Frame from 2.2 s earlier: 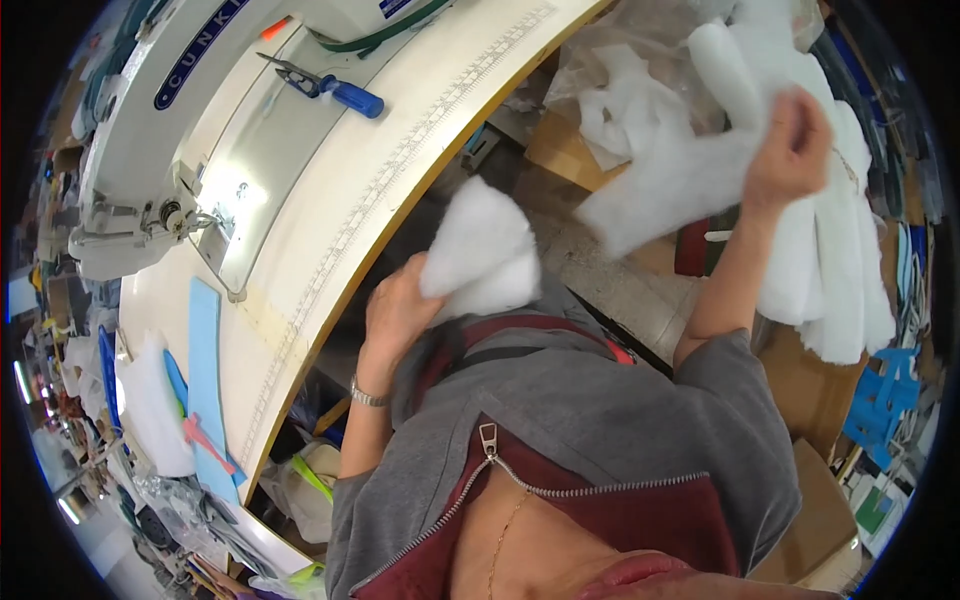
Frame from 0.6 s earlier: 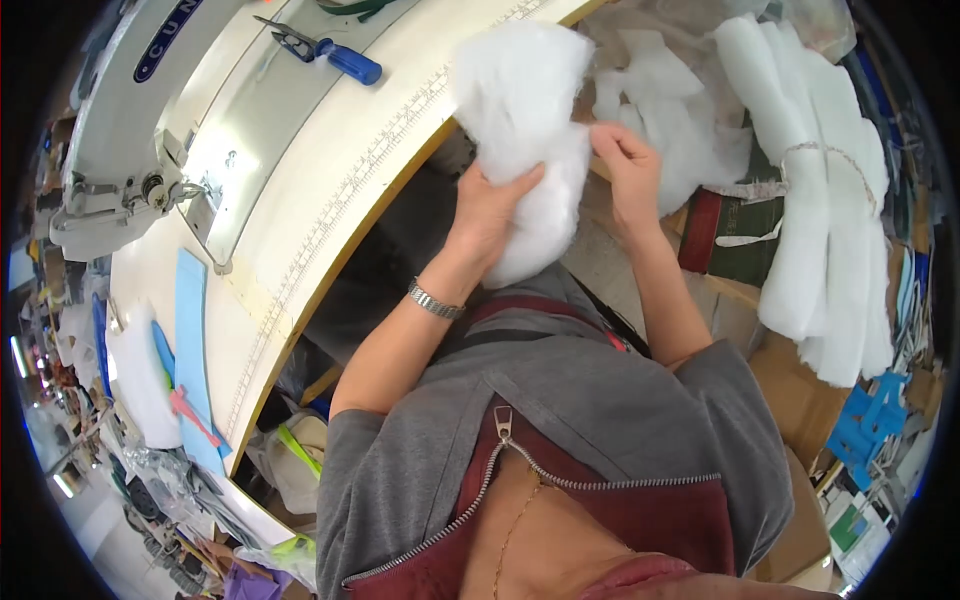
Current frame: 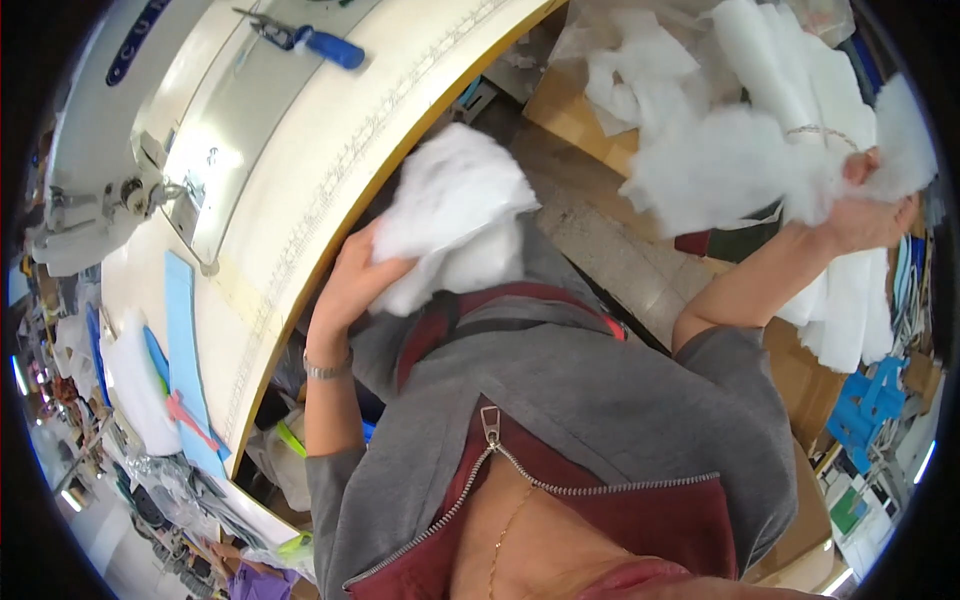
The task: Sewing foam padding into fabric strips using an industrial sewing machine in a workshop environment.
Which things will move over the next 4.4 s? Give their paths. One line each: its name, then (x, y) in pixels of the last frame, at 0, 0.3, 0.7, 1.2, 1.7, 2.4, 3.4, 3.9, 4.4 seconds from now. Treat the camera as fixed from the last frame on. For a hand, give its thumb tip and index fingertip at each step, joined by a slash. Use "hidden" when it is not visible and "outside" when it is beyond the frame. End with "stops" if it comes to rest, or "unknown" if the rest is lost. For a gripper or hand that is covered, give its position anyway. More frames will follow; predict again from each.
bunch of white padding strips: (454, 217) (432, 179) (471, 151) (492, 139) (500, 146) (484, 214) (496, 152) (511, 125) (455, 246)
white padding strip: (758, 165) (709, 127) (671, 103) (645, 114) hidden hidden hidden hidden hidden
white padding strip: hidden hidden hidden hidden hidden (736, 156) (667, 93) (660, 86) hidden
left hand: (408, 257)/(410, 226) (435, 205)/(425, 178) (480, 188)/(471, 168) (503, 139)/(504, 129) (486, 108)/(491, 89) (430, 242)/(429, 225) (486, 200)/(483, 186) (506, 140)/(512, 131) (400, 270)/(413, 244)

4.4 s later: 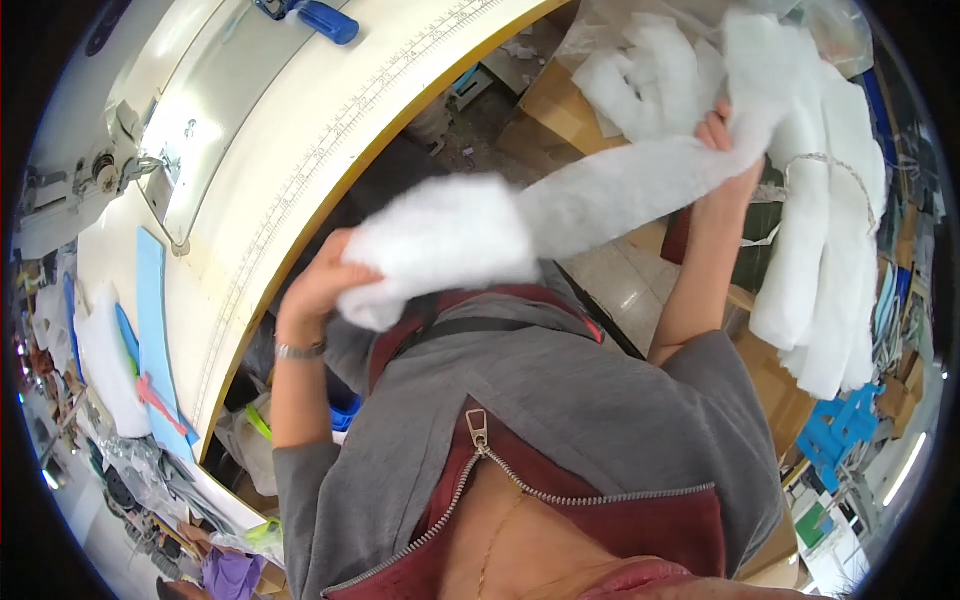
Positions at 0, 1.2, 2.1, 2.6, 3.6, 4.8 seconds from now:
bunch of white padding strips: (438, 243) (516, 123) (443, 183) (470, 160) (430, 262) (494, 163)
white padding strip: (667, 172) (661, 93) hidden hidden hidden hidden
white padding strip: hidden hidden hidden hidden (741, 195) (653, 95)
left hand: (378, 264)/(395, 237) (493, 123)/(516, 125) (426, 213)/(431, 198) (467, 164)/(478, 152) (378, 254)/(384, 246) (466, 151)/(465, 152)
right hand: (748, 115)/(734, 98) (531, 156)/(535, 144) (692, 64)/(706, 60) (702, 91)/(717, 88) (848, 165)/(842, 146) (559, 130)/(556, 121)

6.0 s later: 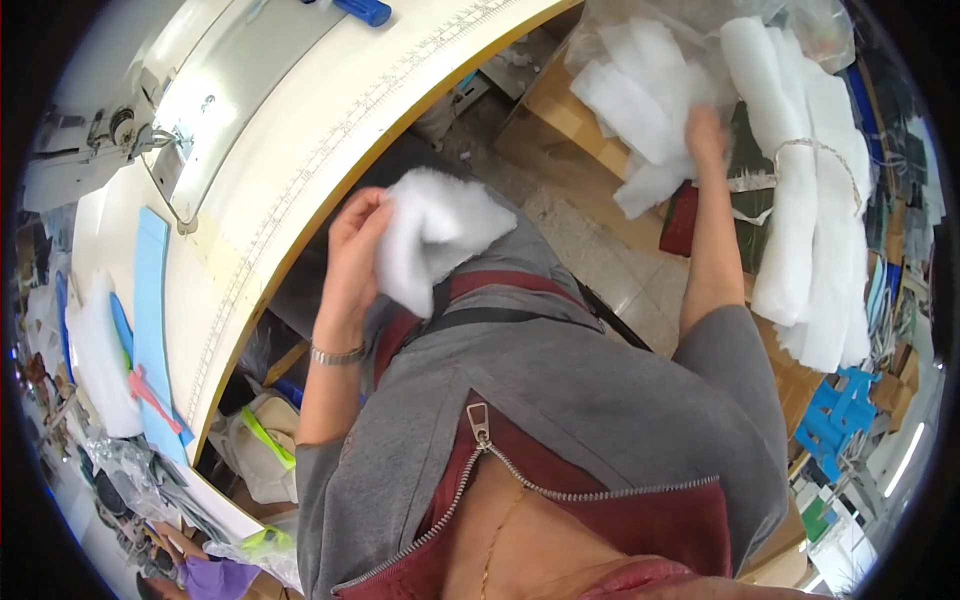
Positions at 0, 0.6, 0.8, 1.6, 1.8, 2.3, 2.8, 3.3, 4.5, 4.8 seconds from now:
bunch of white padding strips: (435, 232) (511, 170) (501, 148) hidden hidden hidden hidden hidden hidden hidden
white padding strip: (653, 93) (633, 89) hidden hidden hidden hidden hidden hidden hidden hidden
white padding strip: hidden hidden (537, 100) (631, 93) (629, 90) (629, 90) hidden hidden hidden hidden
white padding strip: hidden hidden hidden (419, 227) (432, 218) (505, 171) (652, 101) (633, 88) hidden hidden
stack of light blue fabric strips with pink tie: (151, 333) (151, 333) (151, 333) (151, 333) (151, 333) (151, 333) (151, 333) (151, 333) (144, 361) (140, 363)
left hand: (390, 210)/(395, 206) (511, 135)/(502, 133) (466, 137)/(467, 132) (397, 216)/(391, 226) (419, 199)/(414, 207) (495, 162)/(498, 159) (450, 221)/(451, 210) (264, 338)/(266, 328) (152, 406)/(133, 361) (171, 346)/(149, 313)
right hand: (690, 104)/(692, 100) (552, 143)/(555, 136) (563, 127)/(555, 122) (689, 91)/(698, 85) (697, 112)/(706, 115) (532, 153)/(517, 129) (693, 100)/(689, 91) (702, 56)/(712, 60) (192, 275)/(162, 254) (175, 231)/(167, 217)

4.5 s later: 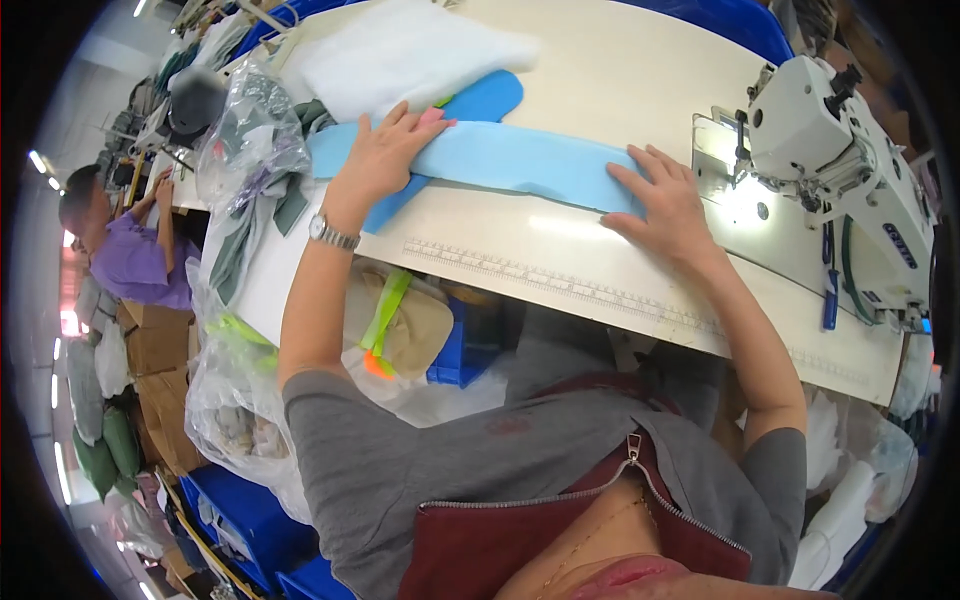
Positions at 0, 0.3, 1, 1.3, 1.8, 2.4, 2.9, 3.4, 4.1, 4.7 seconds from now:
stack of light blue fabric strips with pink tie: (483, 156) (500, 161) (501, 162) (485, 158) (481, 156) (495, 160) (496, 167) (499, 168) (494, 166) (482, 164)
left hand: (394, 162)/(447, 123) (537, 205)/(578, 174) (578, 162)/(577, 158) (571, 149)/(574, 136) (567, 138)/(566, 145) (592, 182)/(589, 168) (594, 176)/(587, 167) (602, 222)/(606, 190) (585, 173)/(588, 159) (586, 169)/(591, 152)
right hand: (616, 215)/(621, 168) (670, 198)/(669, 177) (644, 163)/(639, 137) (611, 157)/(614, 169) (610, 163)/(614, 168) (624, 176)/(610, 161) (626, 195)/(629, 213) (633, 173)/(635, 204) (631, 170)/(629, 154) (623, 186)/(634, 204)

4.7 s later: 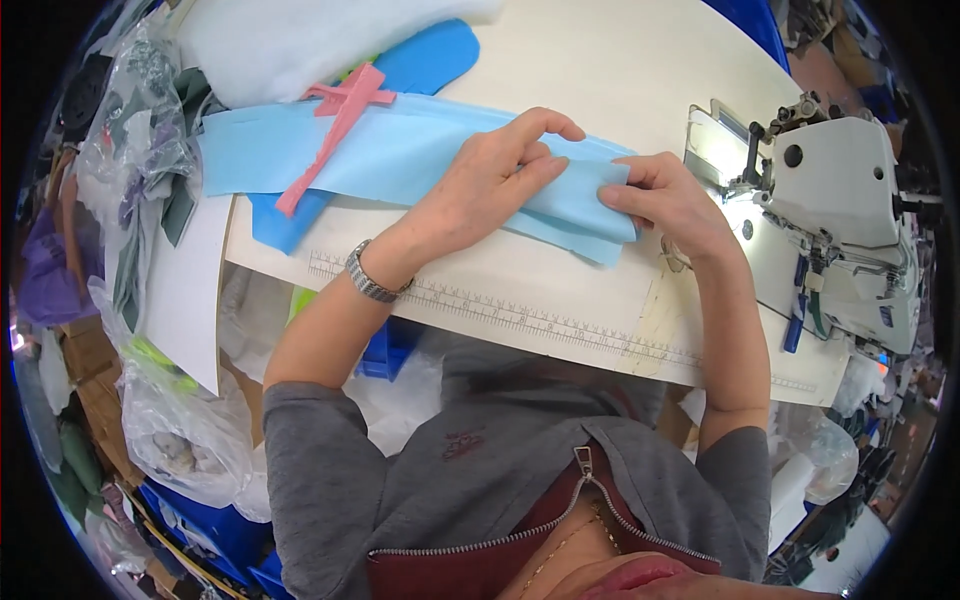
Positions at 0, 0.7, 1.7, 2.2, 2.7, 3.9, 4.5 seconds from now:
stack of light blue fabric strips with pink tie: (413, 153) (389, 157) (434, 155) (440, 140) (436, 122) (486, 173) (486, 173)
single light blue fabric strip: hidden (543, 136) (492, 171) (594, 242) (640, 271) (714, 346) (728, 395)
left hand: (557, 167)/(564, 142) (535, 154)/(560, 124) (389, 113)/(386, 90) (370, 106)/(367, 79) (377, 96)/(375, 67) (686, 395)/(706, 395) (718, 433)/(718, 420)
right hand: (601, 193)/(610, 214) (601, 204)/(632, 113) (674, 262)/(676, 248) (727, 346)/(729, 340) (722, 304)/(734, 294) (774, 428)/(779, 421) (765, 451)/(768, 450)

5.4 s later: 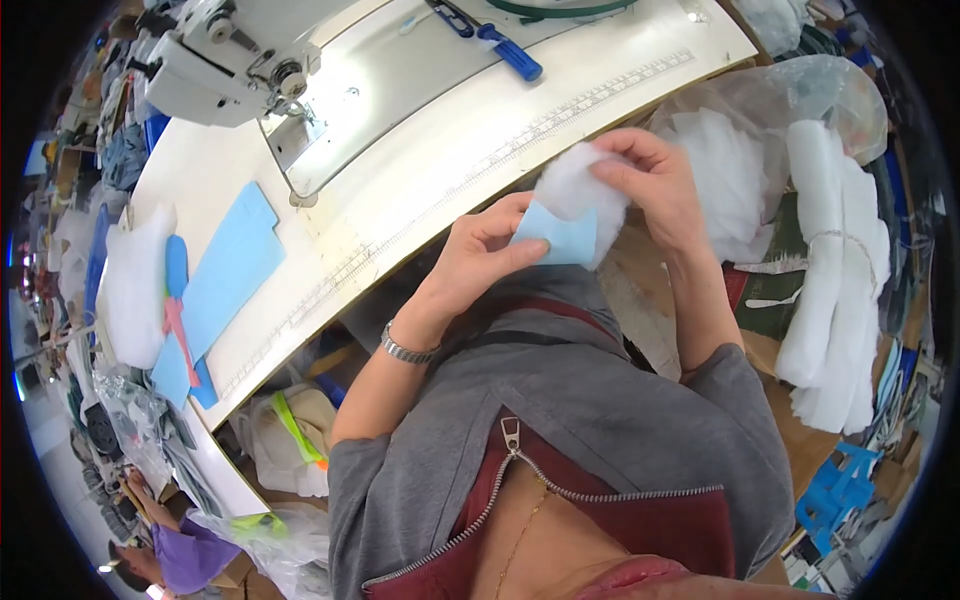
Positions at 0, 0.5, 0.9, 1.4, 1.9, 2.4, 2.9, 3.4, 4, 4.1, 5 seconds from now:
white padding strip: (582, 187) (527, 181) (504, 189) (502, 188) (513, 199) (404, 314) (272, 340) (194, 355) (204, 352) stops
single light blue fabric strip: (558, 235) (528, 228) (513, 245) (506, 236) (511, 240) (332, 313) (170, 286) (225, 258) (238, 251) stops
left hand: (544, 252)/(554, 239) (505, 237)/(515, 229) (496, 244)/(500, 231) (503, 249)/(467, 173) (488, 227)/(487, 213) (277, 271)/(276, 265) (147, 233)/(149, 219) (271, 156)/(281, 155) (301, 153)/(306, 153) (305, 153)/(308, 153) (309, 138)/(301, 125)
right hand: (597, 172)/(591, 154) (540, 194)/(542, 181) (525, 220)/(529, 200) (518, 208)/(519, 194) (512, 206)/(505, 190) (287, 288)/(261, 254) (333, 194)/(302, 166) (322, 190)/(289, 176) (356, 174)/(329, 170) (360, 174)/(338, 168) (368, 151)/(348, 148)

